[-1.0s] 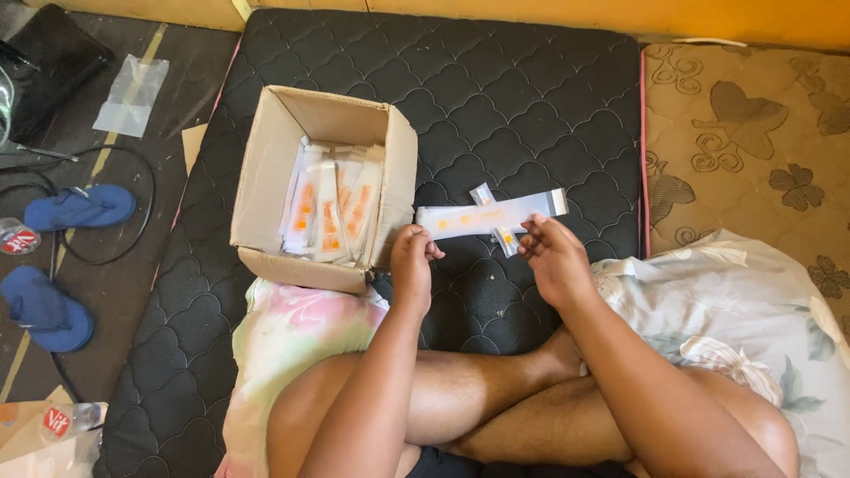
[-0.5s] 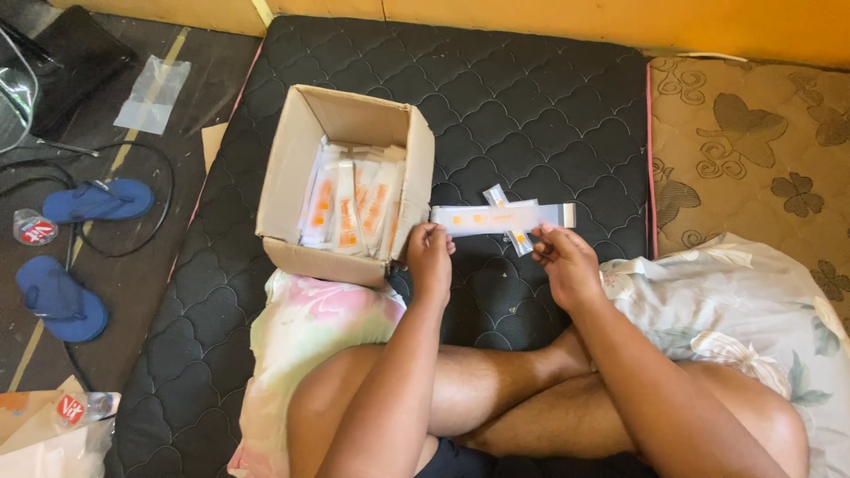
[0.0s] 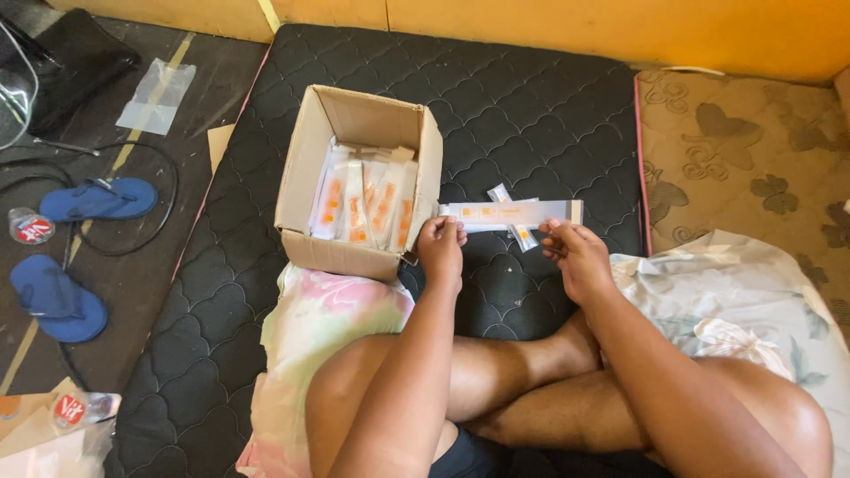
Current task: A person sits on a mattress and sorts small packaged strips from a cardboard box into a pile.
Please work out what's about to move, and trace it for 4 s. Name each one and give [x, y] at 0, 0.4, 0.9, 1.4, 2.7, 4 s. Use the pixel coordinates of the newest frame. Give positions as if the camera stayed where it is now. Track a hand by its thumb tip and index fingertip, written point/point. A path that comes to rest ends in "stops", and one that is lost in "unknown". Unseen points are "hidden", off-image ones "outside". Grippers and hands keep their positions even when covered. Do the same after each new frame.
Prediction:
clear plastic sleeve with orange print: [513, 212] [512, 220] [517, 212] [514, 204] [521, 224] [490, 244]
left hand: [451, 218]/[452, 217] [452, 226]/[453, 225] [452, 219]/[453, 216] [451, 206]/[454, 206] [514, 209]/[517, 216] [472, 187]/[477, 191]
right hand: [551, 221]/[551, 225] [559, 229]/[556, 232] [564, 220]/[553, 221] [556, 211]/[547, 214] [535, 213]/[531, 230] [491, 280]/[488, 286]

